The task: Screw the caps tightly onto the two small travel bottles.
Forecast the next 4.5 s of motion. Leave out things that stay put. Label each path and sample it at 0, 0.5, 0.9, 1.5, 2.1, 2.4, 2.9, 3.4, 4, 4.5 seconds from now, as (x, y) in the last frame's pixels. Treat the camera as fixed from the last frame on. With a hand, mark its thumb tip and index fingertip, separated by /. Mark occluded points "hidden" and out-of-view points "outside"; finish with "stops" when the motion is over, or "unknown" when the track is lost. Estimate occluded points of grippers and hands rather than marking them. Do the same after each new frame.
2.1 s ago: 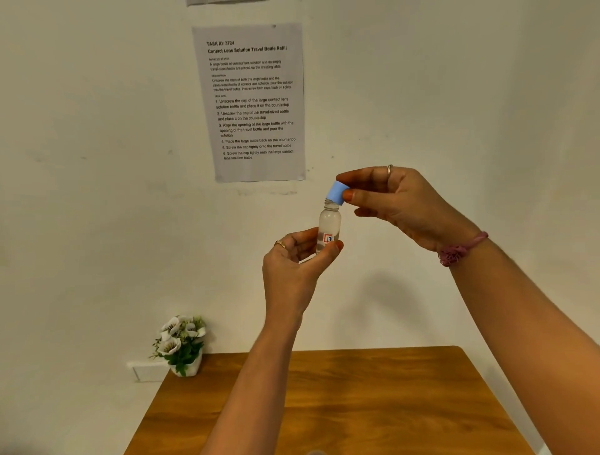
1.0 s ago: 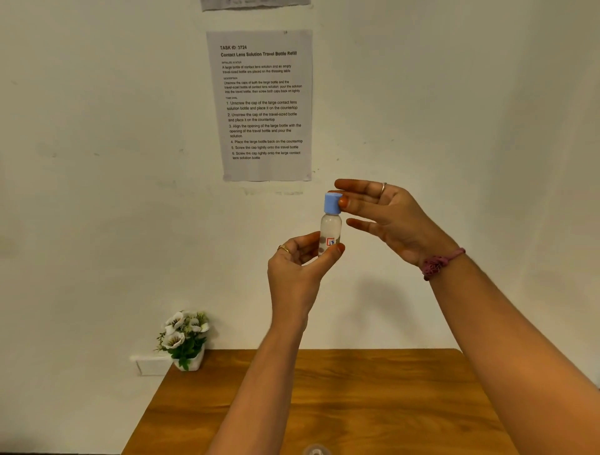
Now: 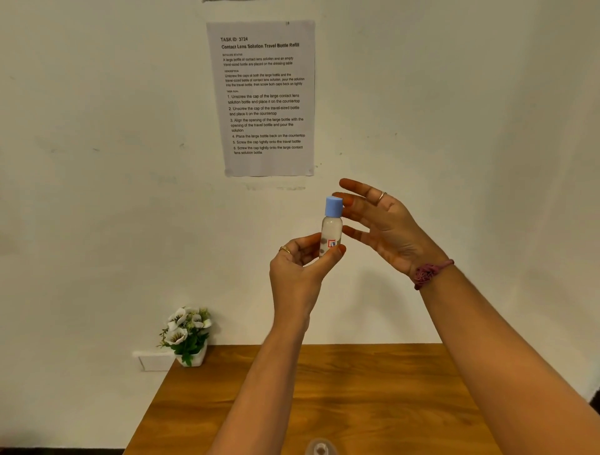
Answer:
small clear travel bottle with sticker: (331, 235) (327, 236) (326, 237) (327, 238) (331, 245) (331, 255) (326, 297) (331, 419) outside outside
light blue cap: (334, 207) (329, 208) (326, 208) (327, 211) (331, 219) (330, 231) (325, 276) (333, 397) outside outside
left hand: (340, 244)/(321, 233) (336, 243)/(317, 232) (335, 243)/(316, 233) (336, 246)/(318, 235) (341, 255)/(324, 242) (341, 264)/(324, 252) (340, 307)/(317, 285) (341, 429)/(322, 399) outside outside
right hand: (345, 202)/(338, 183) (340, 207)/(333, 190) (335, 215)/(326, 194) (337, 212)/(323, 196) (336, 217)/(328, 202) (331, 228)/(330, 213) (357, 287)/(352, 274) (387, 407)/(382, 392) outside/(401, 446) outside

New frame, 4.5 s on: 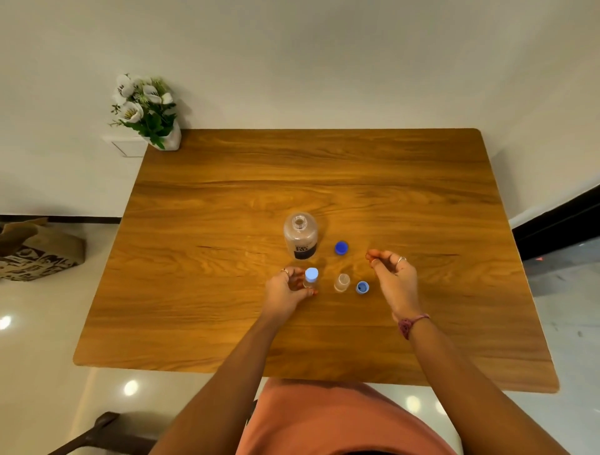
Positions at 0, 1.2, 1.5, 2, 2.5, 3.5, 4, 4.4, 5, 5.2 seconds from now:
light blue cap: (311, 274) hidden hidden hidden hidden (302, 284) stops
small clear travel bottle: (342, 282) (344, 283) (343, 283) (347, 280) (361, 252) outside hidden outside outside outside
light blue cap: (362, 287) (364, 289) (366, 288) (366, 286) (381, 262) outside hidden hidden hidden hidden
left hand: (316, 292)/(305, 273) (347, 287)/(344, 258) (343, 283)/(341, 264) (352, 282)/(348, 265) (369, 263)/(371, 237) outside outside outside outside outside
right hand: (372, 258)/(370, 248) (356, 294)/(356, 277) (357, 293)/(356, 276) (356, 289)/(355, 273) (362, 267)/(364, 252) outside unknown

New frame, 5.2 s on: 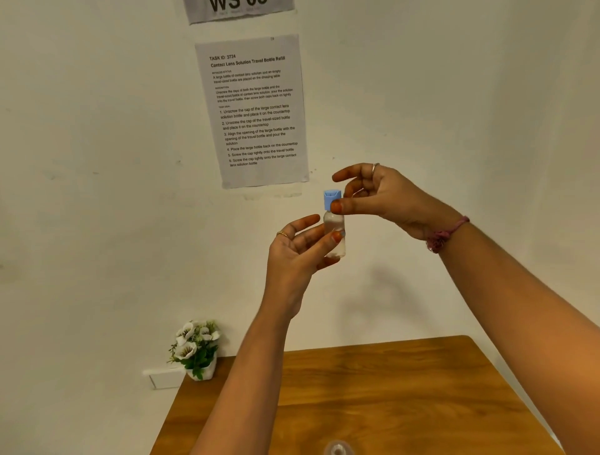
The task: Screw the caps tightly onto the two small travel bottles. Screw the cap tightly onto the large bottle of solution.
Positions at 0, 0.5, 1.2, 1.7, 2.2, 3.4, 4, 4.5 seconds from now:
small clear travel bottle: (335, 234) (332, 235) (328, 238) (330, 244) (328, 251) (379, 447) outside outside
light blue cap: (333, 199) (330, 202) (325, 206) (330, 212) (325, 220) (377, 421) outside outside
large clear solution bottle: (339, 448) (339, 448) (339, 448) (339, 448) (339, 448) (339, 448) outside outside
left hand: (336, 235)/(317, 215) (332, 236)/(315, 216) (327, 239)/(313, 220) (328, 245)/(311, 224) (328, 248)/(312, 233) outside/(311, 427) outside/(315, 446) outside/(322, 451)
right hand: (333, 203)/(330, 177) (341, 200)/(327, 179) (335, 201)/(321, 185) (338, 209)/(319, 201) (327, 219)/(321, 208) (378, 426)/(373, 404) outside outside

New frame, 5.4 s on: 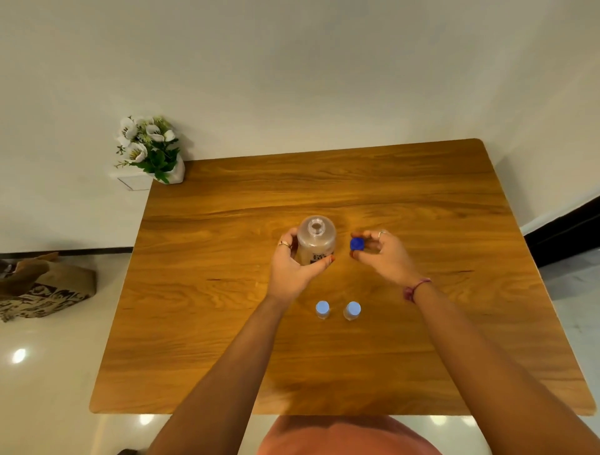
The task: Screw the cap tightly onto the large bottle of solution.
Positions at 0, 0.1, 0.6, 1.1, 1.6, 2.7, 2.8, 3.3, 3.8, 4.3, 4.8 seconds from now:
large clear solution bottle: (316, 241) (321, 226) outside hidden hidden hidden hidden hidden hidden hidden hidden
dark blue cap: (357, 244) (359, 220) outside outside outside outside outside outside outside outside outside
left hand: (335, 259)/(310, 227) (338, 241)/(309, 209) (348, 108)/(301, 52) outside outside (345, 5)/outside (343, 5)/outside (338, 29)/outside (348, 47)/outside (355, 71)/(309, 12) (353, 74)/(307, 19)
right hand: (351, 254)/(351, 234) (353, 229)/(354, 209) (379, 10)/outside outside outside outside outside outside outside outside outside

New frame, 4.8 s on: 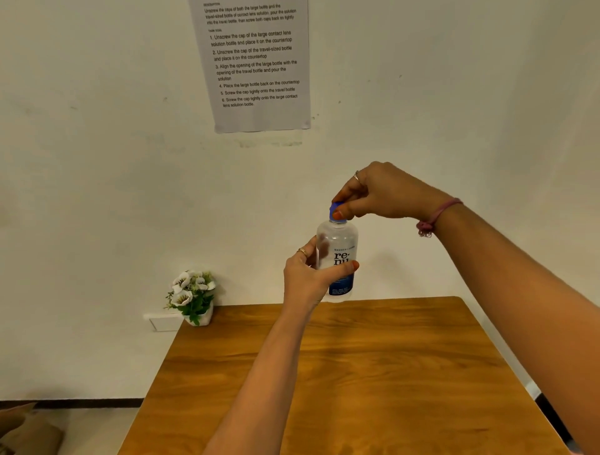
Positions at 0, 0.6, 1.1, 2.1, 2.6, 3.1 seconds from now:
large clear solution bottle: (337, 258) (333, 264) (339, 302) (344, 407) (347, 416) (348, 418)
dark blue cap: (337, 211) (331, 216) (339, 265) (345, 384) (349, 396) (348, 397)
left hand: (353, 261)/(327, 233) (348, 266)/(327, 243) (355, 314)/(328, 278) (342, 413)/(337, 392) (345, 422)/(338, 400) (346, 424)/(337, 400)
right hand: (335, 213)/(333, 204) (331, 222)/(342, 194) (348, 303)/(353, 273) (355, 422)/(356, 388) (359, 431)/(359, 399) (362, 433)/(360, 403)

